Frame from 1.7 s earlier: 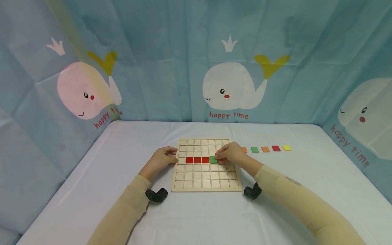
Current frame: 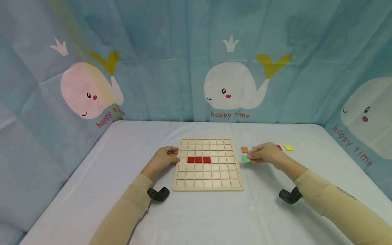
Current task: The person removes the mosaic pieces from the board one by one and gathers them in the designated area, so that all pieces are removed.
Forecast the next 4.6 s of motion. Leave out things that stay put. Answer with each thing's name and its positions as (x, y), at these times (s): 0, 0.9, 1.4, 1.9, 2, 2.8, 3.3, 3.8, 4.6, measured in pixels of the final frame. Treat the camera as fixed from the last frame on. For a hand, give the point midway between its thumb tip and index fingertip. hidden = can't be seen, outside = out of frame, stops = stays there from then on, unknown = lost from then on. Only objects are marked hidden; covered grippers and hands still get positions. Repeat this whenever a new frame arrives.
green square mosaic tile: (246, 159) (259, 157) stops
right hand: (244, 157) (258, 155) (259, 158) (260, 157) (261, 157) (237, 150) (216, 154) (209, 159) (206, 160)

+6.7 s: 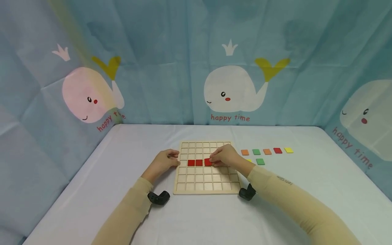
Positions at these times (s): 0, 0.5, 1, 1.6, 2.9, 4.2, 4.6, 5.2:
red square mosaic tile: (208, 162) (217, 161) (229, 161) (243, 160) (271, 160) stops
right hand: (206, 160) (215, 160) (227, 160) (241, 159) (270, 158) (273, 158) unknown

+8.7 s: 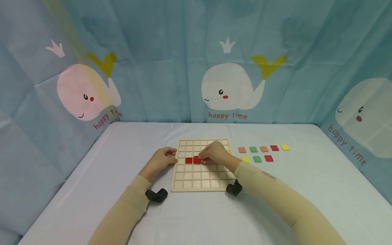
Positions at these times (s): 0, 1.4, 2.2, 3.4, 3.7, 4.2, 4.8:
red square mosaic tile: (197, 159) (234, 152) (262, 154) (280, 156) stops
right hand: (194, 157) (232, 150) (262, 151) (280, 153) (279, 153) (282, 154) (274, 146)

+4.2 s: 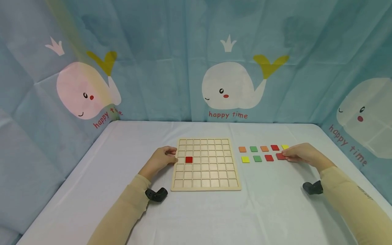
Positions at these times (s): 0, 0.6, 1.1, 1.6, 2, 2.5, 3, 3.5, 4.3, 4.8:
right hand: (282, 154) (274, 146) (238, 149) (210, 151) (192, 157) (185, 157) stops

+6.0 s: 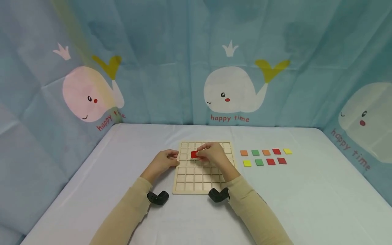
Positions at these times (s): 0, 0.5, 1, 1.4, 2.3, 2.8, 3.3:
red square mosaic tile: (195, 154) (202, 153) (226, 153) (241, 154) (266, 152) (281, 155) (291, 157)
right hand: (192, 152) (200, 151) (224, 151) (239, 152) (265, 151) (282, 152) (293, 155)

